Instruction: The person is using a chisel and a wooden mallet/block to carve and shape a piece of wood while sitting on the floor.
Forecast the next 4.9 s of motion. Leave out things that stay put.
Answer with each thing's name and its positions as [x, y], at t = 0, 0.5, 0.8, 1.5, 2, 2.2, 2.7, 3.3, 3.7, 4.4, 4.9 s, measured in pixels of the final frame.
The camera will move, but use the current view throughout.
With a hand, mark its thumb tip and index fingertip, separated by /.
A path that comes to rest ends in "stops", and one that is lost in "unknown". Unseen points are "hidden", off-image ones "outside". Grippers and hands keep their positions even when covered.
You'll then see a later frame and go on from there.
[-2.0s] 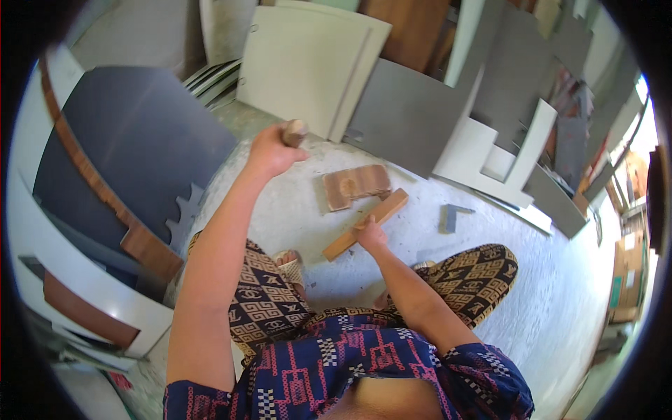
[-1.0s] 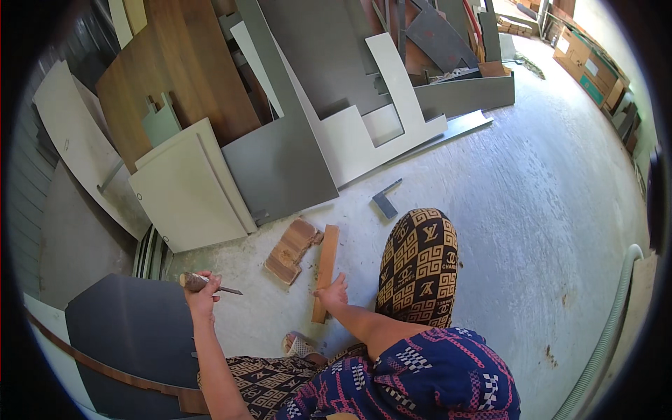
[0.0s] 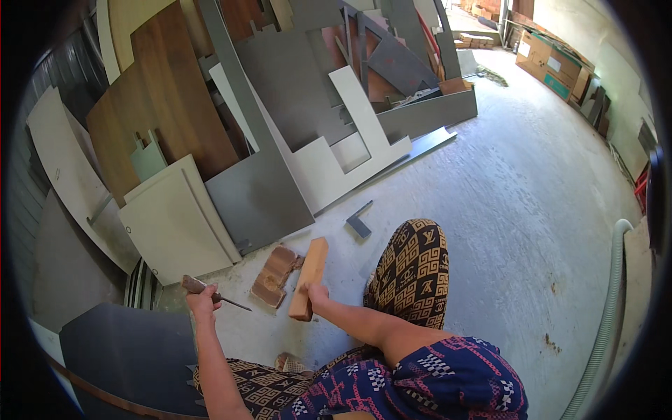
wooden-handled chisel: [209, 293] [225, 287] [240, 281] [256, 273] [263, 266] [267, 261] [262, 266] [252, 275] [260, 269] [260, 274] [249, 285]
long wooden mallet block: [309, 278] [290, 241] [300, 224] [285, 240] [274, 259] [258, 224] [266, 252] [290, 250] [263, 233] [281, 268] [282, 235]
left hand: [215, 285]/[207, 284] [233, 275]/[227, 277] [244, 272]/[239, 275] [266, 270]/[257, 269] [276, 260]/[265, 256] [276, 259]/[265, 258] [271, 263]/[264, 258] [262, 271]/[259, 274] [271, 267]/[263, 264] [273, 264]/[264, 260] [259, 279]/[253, 277]
right hand: [301, 287]/[312, 286] [293, 258]/[301, 250] [307, 244]/[308, 226] [304, 268]/[303, 245] [308, 273]/[299, 247] [293, 268]/[289, 235] [301, 270]/[296, 240] [299, 271]/[305, 247] [290, 268]/[290, 232] [309, 282]/[301, 252] [294, 261]/[296, 234]

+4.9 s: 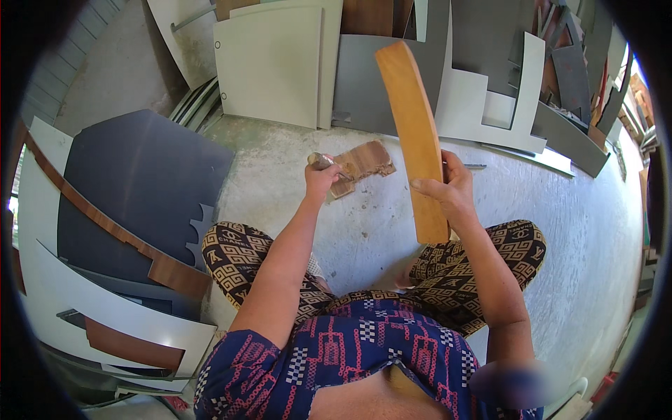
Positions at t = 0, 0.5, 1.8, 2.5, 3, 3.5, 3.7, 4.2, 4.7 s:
wooden-handled chisel: [324, 165] [328, 164] [317, 162] [326, 163] [329, 164] [330, 165] [324, 167] [308, 173] [329, 162]
long wooden mallet block: [418, 144] [356, 143] [403, 169] [399, 169] [373, 131] [346, 140] [359, 174] [409, 193] [399, 163]
notched brown wooden workpiece: [359, 165] [359, 165] [359, 165] [359, 165] [359, 165] [359, 165] [359, 165] [353, 169] [358, 179]
left hand: [340, 165]/[333, 159] [344, 168]/[337, 162] [328, 156]/[321, 155] [339, 163]/[334, 157] [345, 165]/[339, 160] [345, 168]/[340, 163] [348, 166]/[344, 159] [320, 164]/[316, 166] [342, 162]/[337, 158]
right hand: [417, 181]/[429, 153] [397, 198]/[406, 159] [405, 196]/[425, 173] [403, 198]/[422, 173] [396, 195]/[416, 154] [387, 200]/[397, 156] [389, 211]/[394, 171] [409, 208]/[414, 178] [405, 190]/[415, 155]

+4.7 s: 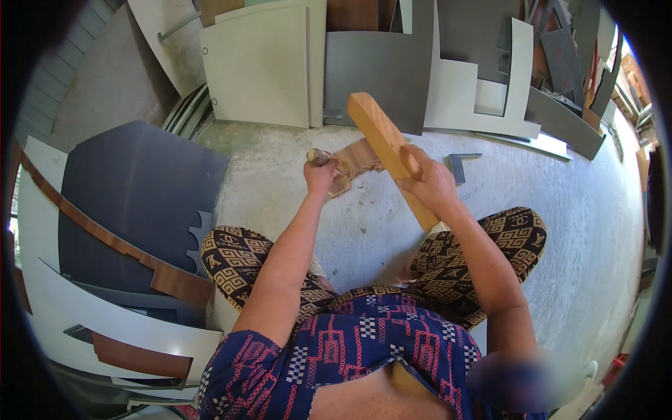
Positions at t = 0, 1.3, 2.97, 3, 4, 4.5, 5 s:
wooden-handled chisel: [322, 161] [337, 157] [324, 163] [323, 166] [305, 168] [324, 159] [332, 159]
long wooden mallet block: [393, 156] [377, 171] [338, 146] [344, 163] [413, 183] [413, 193] [401, 181]
notched brown wooden workpiece: [354, 162] [354, 162] [354, 162] [354, 162] [340, 163] [348, 164] [348, 164]
left hand: [335, 160]/[330, 156] [358, 157]/[352, 152] [340, 165]/[336, 162] [341, 165]/[337, 162] [320, 160]/[316, 163] [339, 159]/[332, 157] [348, 162]/[340, 157]
right hand: [401, 183]/[408, 147] [399, 195]/[396, 161] [387, 193]/[383, 147] [387, 198]/[379, 154] [419, 200]/[418, 176] [421, 208]/[418, 186] [413, 198]/[415, 171]

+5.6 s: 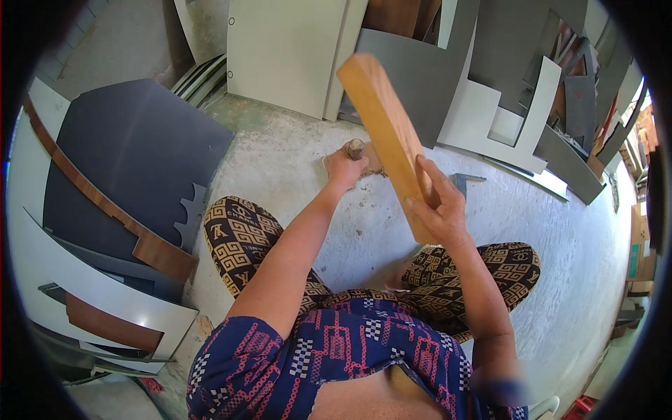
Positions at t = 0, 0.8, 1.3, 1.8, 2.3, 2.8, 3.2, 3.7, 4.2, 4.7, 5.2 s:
wooden-handled chisel: [355, 150] [348, 151] [343, 149] [341, 148] [341, 150] [345, 153] [352, 153] [352, 154] [338, 146] [352, 150] [349, 149]
long wooden mallet block: [395, 145] [396, 169] [422, 207] [423, 208] [422, 208] [422, 198] [386, 156] [388, 167] [413, 172] [412, 135] [392, 127]
left hand: [368, 158]/[360, 151] [364, 159]/[358, 152] [356, 156]/[347, 154] [353, 155]/[345, 153] [356, 159]/[348, 154] [360, 162]/[351, 155] [368, 161]/[362, 152] [368, 159]/[363, 150] [350, 154]/[342, 151] [365, 160]/[357, 155] [368, 159]/[361, 150]
right hand: [410, 200]/[418, 159] [408, 200]/[416, 169] [421, 222]/[435, 201] [426, 230]/[437, 220] [427, 232]/[437, 219] [428, 222]/[440, 206] [410, 206]/[426, 176] [409, 207]/[424, 184] [418, 202]/[435, 188] [419, 193]/[439, 168] [409, 201]/[426, 181]

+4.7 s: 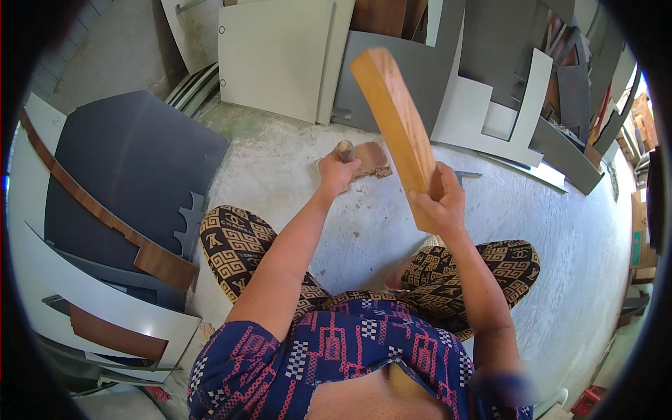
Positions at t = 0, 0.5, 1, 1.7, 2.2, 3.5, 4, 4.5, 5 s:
wooden-handled chisel: [344, 152] [341, 152] [343, 157] [340, 154] [341, 154] [337, 152] [343, 158] [332, 153] [267, 96]
long wooden mallet block: [401, 134] [376, 135] [370, 149] [403, 129] [375, 140] [417, 153] [383, 160] [401, 158] [326, 216]
left hand: [358, 162]/[350, 157] [360, 161]/[353, 153] [357, 162]/[350, 156] [354, 164]/[346, 157] [355, 163]/[348, 155] [352, 161]/[343, 159] [359, 162]/[352, 153] [350, 162]/[344, 156] [299, 108]/[287, 94]
right hand: [411, 192]/[430, 166] [401, 201]/[418, 180] [397, 204]/[412, 178] [409, 193]/[428, 167] [402, 200]/[416, 181] [413, 191]/[429, 173] [399, 205]/[412, 184] [405, 195]/[418, 171] [356, 227]/[356, 212]

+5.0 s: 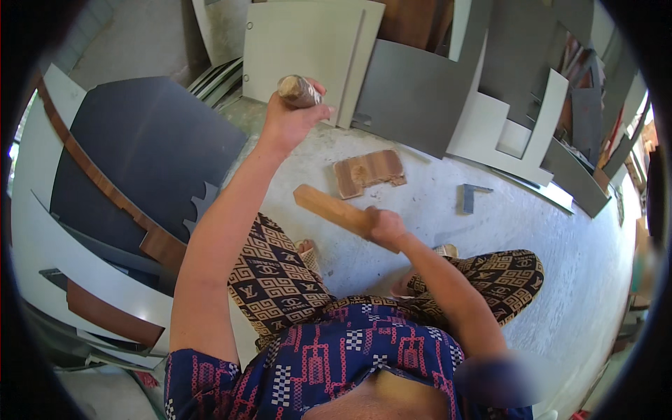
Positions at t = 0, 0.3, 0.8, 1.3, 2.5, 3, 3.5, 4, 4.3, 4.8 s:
wooden-handled chisel: [299, 92] [269, 112] [252, 112] [256, 115] [263, 122] [265, 125] [266, 127] [270, 128] [263, 132] [266, 125]
long wooden mallet block: [345, 216] [332, 226] [325, 227] [325, 227] [325, 227] [325, 227] [325, 227] [325, 227] [325, 227] [337, 230]
left hand: [329, 108]/[318, 93] [300, 126]/[289, 111] [282, 125]/[272, 112] [283, 130]/[273, 118] [286, 140]/[277, 126] [287, 144]/[278, 130] [287, 145]/[279, 131] [293, 147]/[286, 132] [294, 146]/[289, 128] [292, 141]/[284, 125]
right hand: [368, 231]/[370, 216] [359, 238]/[360, 229] [367, 191]/[367, 182] [370, 190]/[370, 189] [367, 188]/[370, 190] [358, 189]/[359, 189] [368, 179]/[370, 182] [366, 186]/[366, 184] [364, 194]/[365, 188] [343, 240]/[344, 220]

